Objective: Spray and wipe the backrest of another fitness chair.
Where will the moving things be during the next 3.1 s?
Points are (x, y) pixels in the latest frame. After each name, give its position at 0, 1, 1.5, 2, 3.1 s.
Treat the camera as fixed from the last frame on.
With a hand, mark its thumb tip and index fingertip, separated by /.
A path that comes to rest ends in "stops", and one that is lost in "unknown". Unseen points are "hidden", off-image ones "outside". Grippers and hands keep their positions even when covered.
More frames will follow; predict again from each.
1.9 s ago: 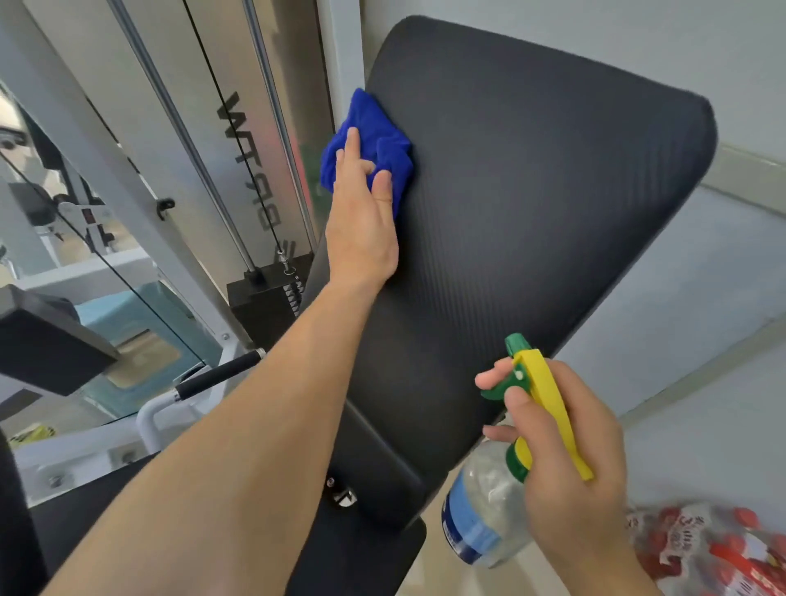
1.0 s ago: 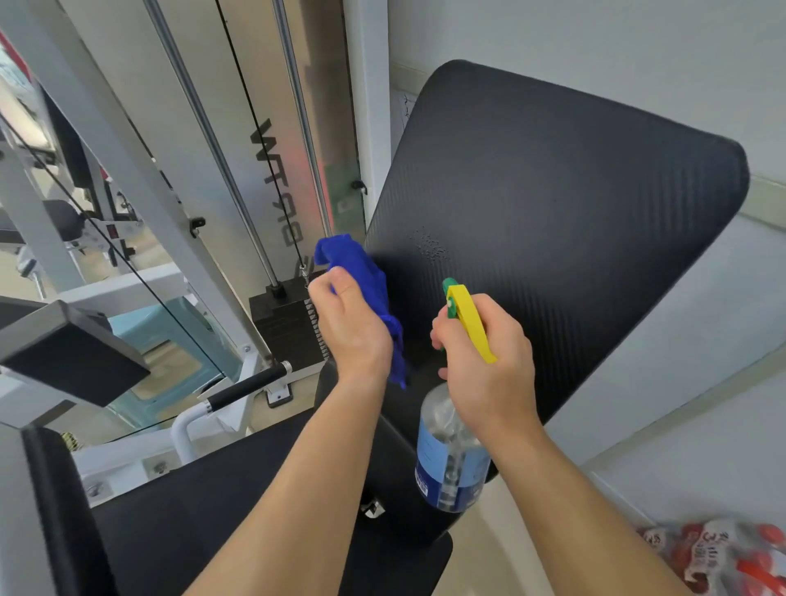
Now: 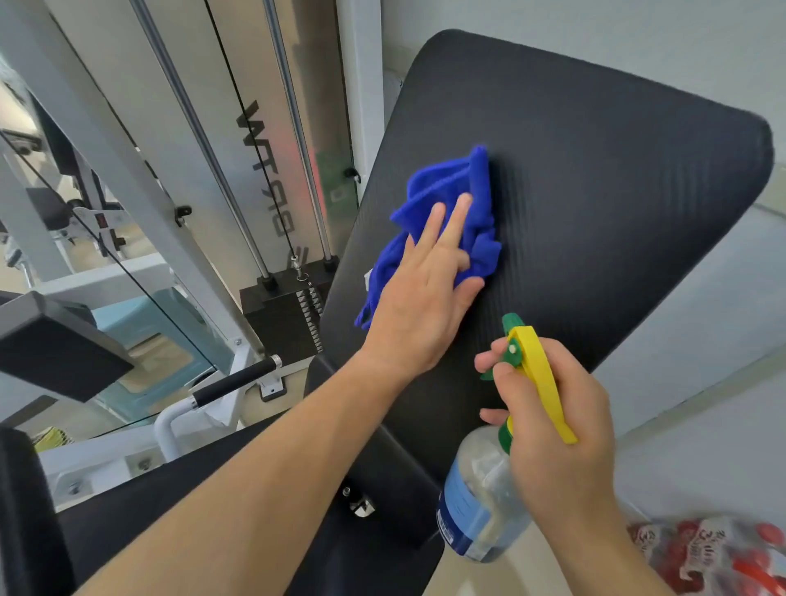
blue cleaning cloth: (440, 221) (465, 416) (531, 368) (689, 339) (608, 376)
clear spray bottle with yellow-green trigger: (494, 465) (630, 580) outside outside outside
left hand: (475, 276)/(466, 286) (508, 469)/(500, 483) (462, 329)/(487, 356) (692, 245)/(693, 278) (586, 426)/(563, 417)
right hand: (500, 359)/(483, 360) (631, 481)/(613, 463) (760, 478)/(713, 476) (739, 505)/(703, 514) (706, 573)/(666, 560)

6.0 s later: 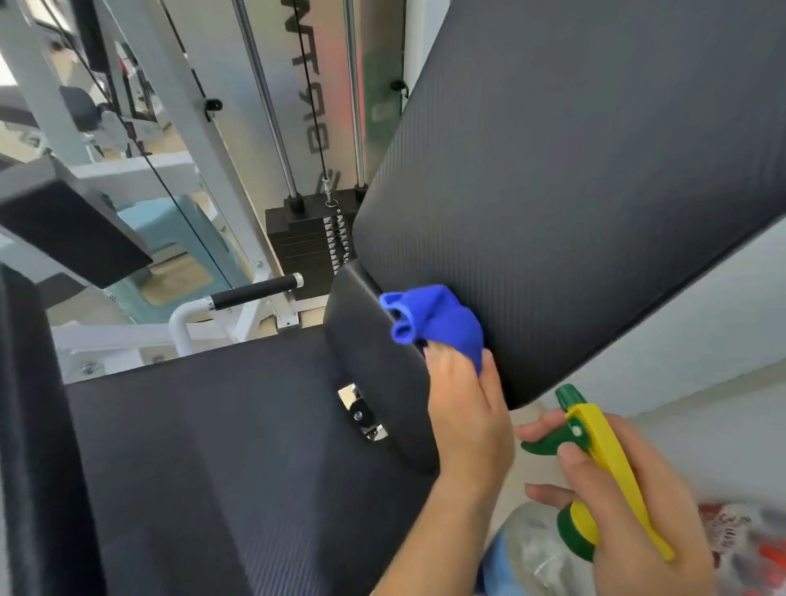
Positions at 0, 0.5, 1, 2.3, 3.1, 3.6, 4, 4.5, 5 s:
blue cleaning cloth: hidden (346, 290) (387, 452) (344, 324) (425, 377) (363, 357) (348, 347) (400, 450) (431, 530)
clear spray bottle with yellow-green trigger: hidden (505, 550) (480, 557) (467, 551) outside (498, 584) (475, 539) outside outside

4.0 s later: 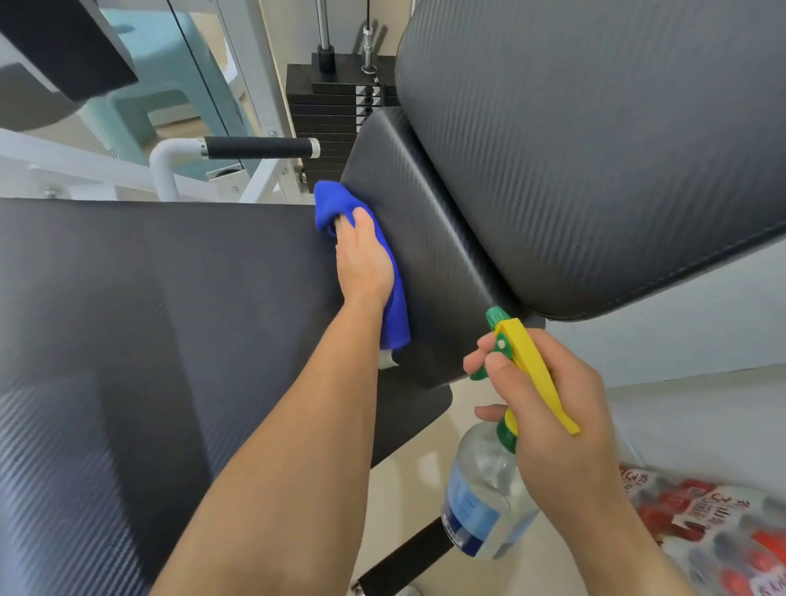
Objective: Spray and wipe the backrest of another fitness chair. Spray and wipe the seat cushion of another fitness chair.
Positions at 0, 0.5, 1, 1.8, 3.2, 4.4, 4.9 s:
blue cleaning cloth: (362, 227) (403, 352) (424, 441) (472, 362) (492, 375) (221, 543) (187, 526)
clear spray bottle with yellow-green trigger: (494, 461) (498, 547) (514, 594) outside outside outside outside
left hand: (356, 216)/(368, 218) (426, 362)/(436, 388) (401, 421)/(434, 438) (428, 384)/(455, 370) (515, 382)/(480, 420) (177, 495)/(210, 479) unknown
right hand: (502, 357)/(474, 350) (519, 436)/(492, 427) (531, 492)/(505, 491) (602, 548)/(563, 526) (573, 532)/(544, 517) (375, 515)/(368, 529) (325, 476)/(323, 508)

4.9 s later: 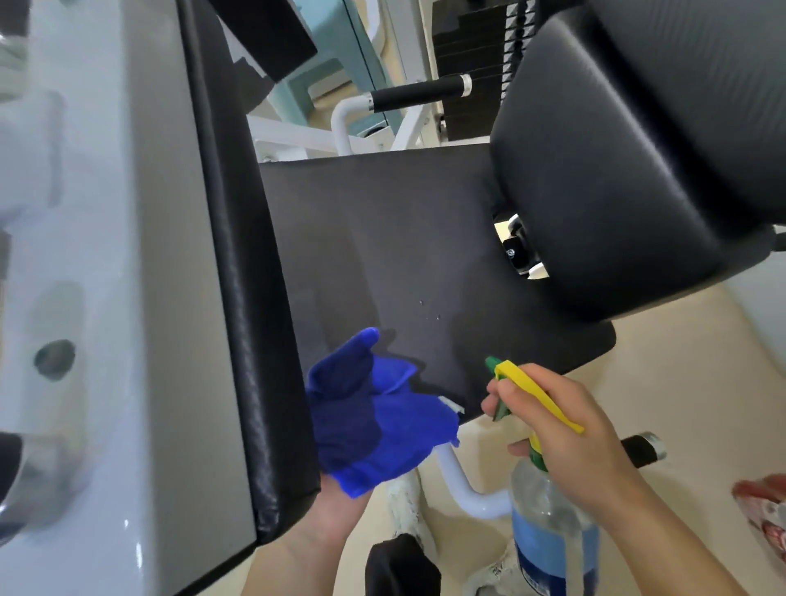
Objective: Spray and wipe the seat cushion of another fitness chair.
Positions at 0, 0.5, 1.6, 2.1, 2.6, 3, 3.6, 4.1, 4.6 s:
blue cleaning cloth: (389, 400) (366, 386) (380, 212) (396, 230) (495, 252) (412, 229) (321, 360) (371, 270) (341, 504)
clear spray bottle with yellow-green trigger: (550, 504) (567, 437) (572, 359) (577, 362) (603, 356) (583, 343) (542, 370) (535, 370) (504, 384)
right hand: (496, 379)/(492, 406) (516, 318)/(508, 346) (502, 261)/(504, 292) (515, 268)/(513, 299) (564, 266)/(542, 301) (542, 255)/(527, 290) (477, 288)/(476, 324) (485, 291)/(473, 320) (446, 299)/(447, 332)

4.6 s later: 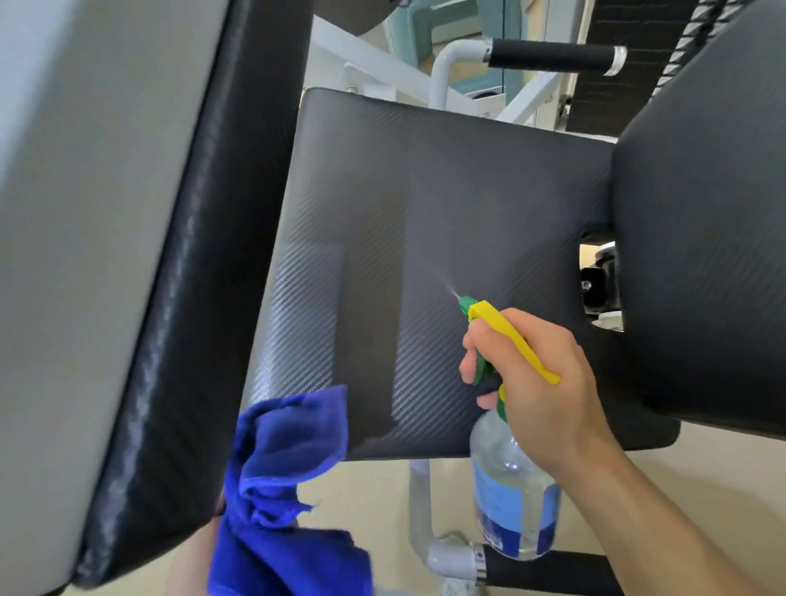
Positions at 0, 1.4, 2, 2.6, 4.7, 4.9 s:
blue cleaning cloth: (285, 492) (379, 119) (560, 165) (549, 179) hidden (341, 240)
clear spray bottle with yellow-green trigger: (512, 455) (588, 384) (618, 389) (629, 431) outside outside
left hand: (251, 393)/(261, 381) (389, 105)/(395, 92) (591, 194)/(604, 168) (574, 208)/(583, 189) unknown
right hand: (481, 324)/(469, 359) (587, 291)/(546, 302) (638, 241)/(589, 265) (657, 276)/(605, 300) (538, 525)/(496, 529) (560, 509)/(516, 500)

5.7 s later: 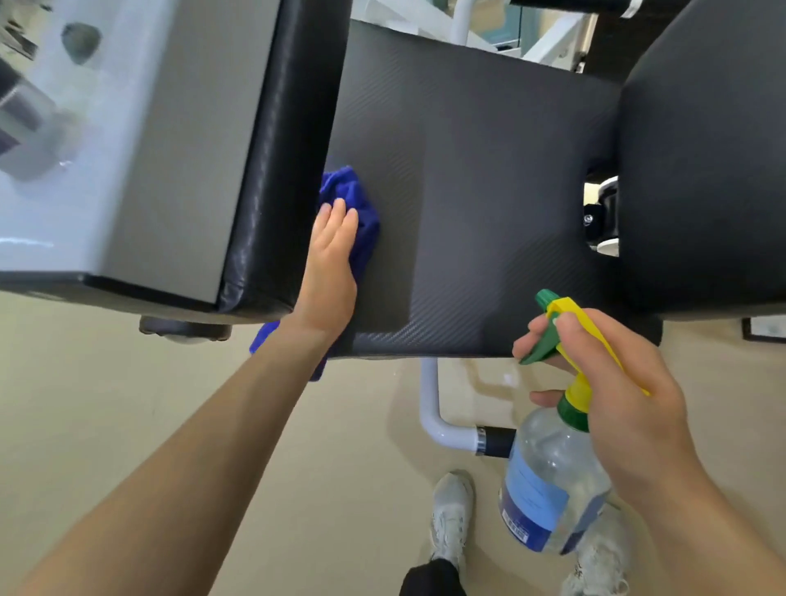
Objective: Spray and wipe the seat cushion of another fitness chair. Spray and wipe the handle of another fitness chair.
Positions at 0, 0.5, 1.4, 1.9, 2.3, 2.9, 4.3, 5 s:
blue cleaning cloth: (346, 227) (383, 418) (586, 423) (525, 467) (537, 408) (517, 451) (548, 442) outside
clear spray bottle with yellow-green trigger: (559, 449) outside outside outside outside outside outside (640, 94)
left hand: (332, 250)/(339, 207) (342, 394)/(365, 371) (659, 468)/(665, 455) (536, 484)/(521, 458) (580, 449)/(603, 441) (490, 459)/(498, 439) (522, 396)/(535, 386) outside
right hand: (554, 319)/(533, 348) (597, 504)/(568, 521) outside outside outside outside outside outside

